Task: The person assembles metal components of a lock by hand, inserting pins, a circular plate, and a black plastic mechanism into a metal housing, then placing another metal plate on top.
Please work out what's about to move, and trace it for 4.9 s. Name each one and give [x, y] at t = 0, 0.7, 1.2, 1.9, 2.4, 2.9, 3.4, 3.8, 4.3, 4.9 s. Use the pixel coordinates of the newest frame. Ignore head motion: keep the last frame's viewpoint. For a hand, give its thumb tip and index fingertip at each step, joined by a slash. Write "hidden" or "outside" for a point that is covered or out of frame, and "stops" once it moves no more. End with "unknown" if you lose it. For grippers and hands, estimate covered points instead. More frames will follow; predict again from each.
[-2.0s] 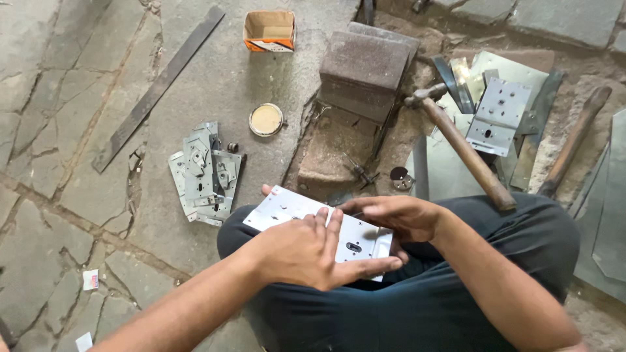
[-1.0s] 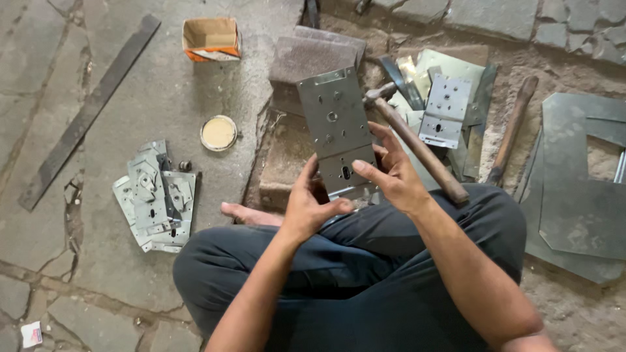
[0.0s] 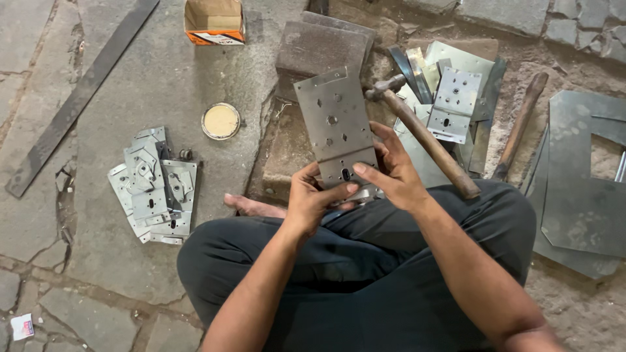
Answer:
perforated metal lock housing plate: [337, 133] [316, 126] [318, 126] [310, 125] [306, 126] [309, 124] stops
left hand: [351, 186]/[348, 166] [334, 180]/[326, 156] [338, 181]/[331, 157] [335, 181]/[328, 157] [333, 180]/[325, 159] [338, 181]/[329, 158] stops
right hand: [361, 169]/[367, 127] [372, 178]/[372, 157] [374, 159]/[381, 152] [369, 171]/[371, 165] [376, 165]/[368, 142] [366, 166]/[365, 154] stops

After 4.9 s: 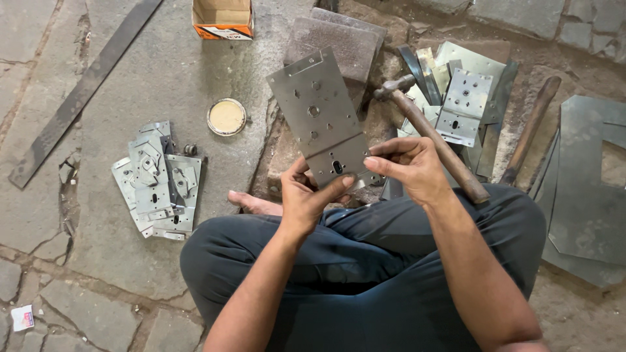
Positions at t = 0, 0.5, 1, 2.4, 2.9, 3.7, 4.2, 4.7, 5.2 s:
perforated metal lock housing plate: [320, 123] [321, 121] [319, 120] [319, 116] [305, 116] [310, 118] stops
dark round slotted lock plate: hidden hidden hidden [391, 126] [386, 169] hidden hidden hidden hidden
left hand: [347, 179]/[338, 155] [348, 178]/[339, 155] [347, 177]/[342, 160] [342, 172]/[338, 157] [338, 167]/[333, 158] [340, 169]/[327, 145] [346, 178]/[325, 141] [340, 171]/[325, 145] [339, 170]/[328, 146]
right hand: [373, 164]/[374, 152] [375, 164]/[375, 151] [372, 163]/[374, 151] [402, 121]/[399, 111] [376, 142]/[363, 138] [366, 158]/[365, 146] stops

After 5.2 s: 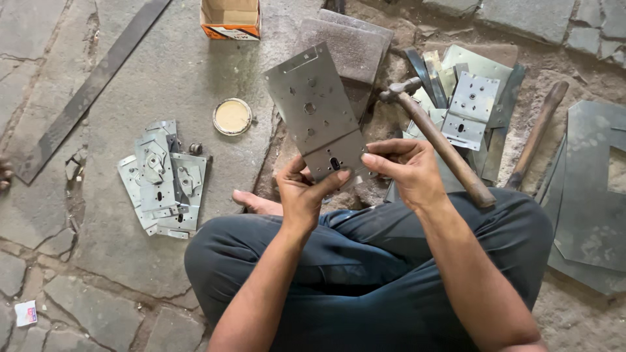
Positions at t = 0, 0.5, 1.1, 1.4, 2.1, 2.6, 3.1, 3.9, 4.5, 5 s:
perforated metal lock housing plate: [316, 117] [310, 122] [307, 117] [308, 121] [322, 127] [320, 124] [306, 116] [293, 112] stops
dark round slotted lock plate: hidden hidden [384, 166] [384, 163] [348, 162] [361, 113] [384, 167] [379, 176] stops
left hand: [345, 174]/[334, 150] [345, 174]/[314, 134] [338, 170]/[300, 126] [336, 172]/[308, 132] [339, 175]/[327, 146] [342, 173]/[330, 149] [336, 170]/[322, 145] [329, 164]/[312, 140] [333, 167]/[318, 141] [331, 167]/[311, 137]
right hand: [370, 160]/[369, 148] [365, 163]/[368, 121] [389, 173]/[386, 146] [380, 172]/[388, 152] [352, 148]/[349, 135] [369, 91]/[367, 87] [376, 161]/[380, 153] [355, 146]/[352, 136] [358, 149]/[357, 138] [352, 154]/[348, 116]

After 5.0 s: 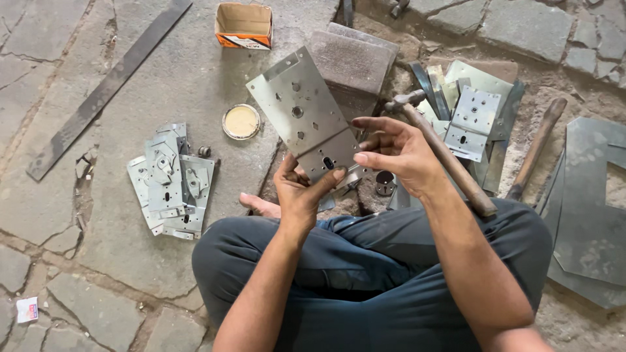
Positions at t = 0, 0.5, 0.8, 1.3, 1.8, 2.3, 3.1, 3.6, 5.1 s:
perforated metal lock housing plate: [306, 121] [306, 121] [309, 123] [311, 122] [314, 122] [310, 121] [315, 118] [319, 126] [326, 125]
dark round slotted lock plate: [385, 183] [385, 183] [385, 183] [385, 183] [385, 183] [385, 183] [388, 181] [374, 133] [338, 157]
left hand: [340, 173]/[322, 143] [338, 172]/[315, 139] [339, 171]/[324, 146] [341, 173]/[329, 149] [342, 174]/[331, 150] [342, 173]/[329, 147] [342, 171]/[322, 137] [341, 175]/[332, 150] [347, 178]/[338, 153]
right hand: [360, 161]/[357, 124] [385, 145]/[385, 133] [376, 147]/[372, 147] [362, 159]/[360, 148] [364, 159]/[364, 149] [361, 161]/[357, 131] [390, 188]/[392, 172] [387, 130]/[384, 114] [342, 163]/[329, 138]

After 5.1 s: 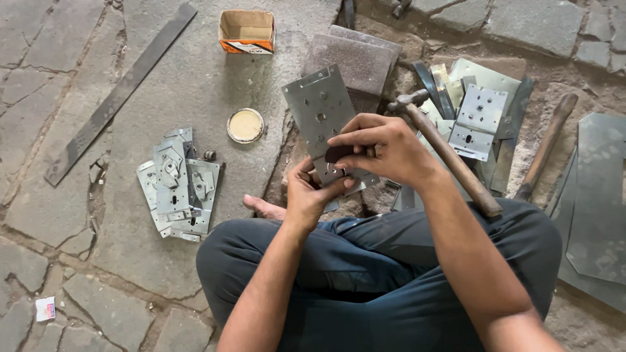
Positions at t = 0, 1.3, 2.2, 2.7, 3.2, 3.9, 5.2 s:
perforated metal lock housing plate: [328, 129] [321, 127] [321, 130] [320, 129] [325, 126] [288, 112] [262, 101]
dark round slotted lock plate: [339, 160] [332, 163] [332, 164] [334, 158] [338, 152] [307, 133] [292, 125]
left hand: [349, 181]/[340, 157] [346, 180]/[337, 160] [347, 182]/[337, 162] [345, 178]/[336, 158] [347, 174]/[337, 151] [315, 159]/[306, 133] [297, 152]/[286, 125]
right hand: [344, 167]/[329, 142] [338, 168]/[326, 148] [340, 168]/[327, 150] [374, 118]/[375, 96] [377, 131]/[375, 121] [270, 129]/[279, 120] [246, 125]/[245, 121]

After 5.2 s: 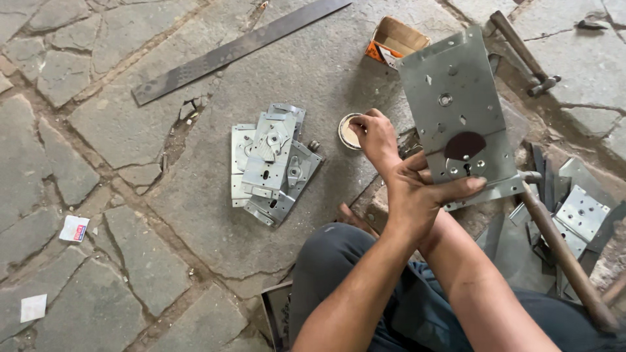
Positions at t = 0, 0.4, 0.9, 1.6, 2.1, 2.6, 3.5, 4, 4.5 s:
perforated metal lock housing plate: [457, 119] [461, 119] [479, 144] [467, 169] stops
dark round slotted lock plate: [466, 154] [467, 157] [481, 177] [470, 196] [469, 197] [471, 195] [465, 198] stops
thin metal pin: hidden [365, 116] [536, 161] [500, 206] [495, 209] [495, 206] [483, 209] stops
left hand: [475, 185]/[465, 153] [477, 188]/[466, 156] [491, 206]/[481, 175] [477, 219]/[469, 196] [475, 221]/[468, 199] [476, 218]/[468, 195] [462, 216]/[460, 200] stops
right hand: [351, 125]/[352, 121] [365, 119]/[368, 113] [557, 170]/[552, 164] [512, 212]/[519, 203] [501, 217]/[510, 209] [501, 214]/[511, 208] [486, 219]/[494, 211] stops

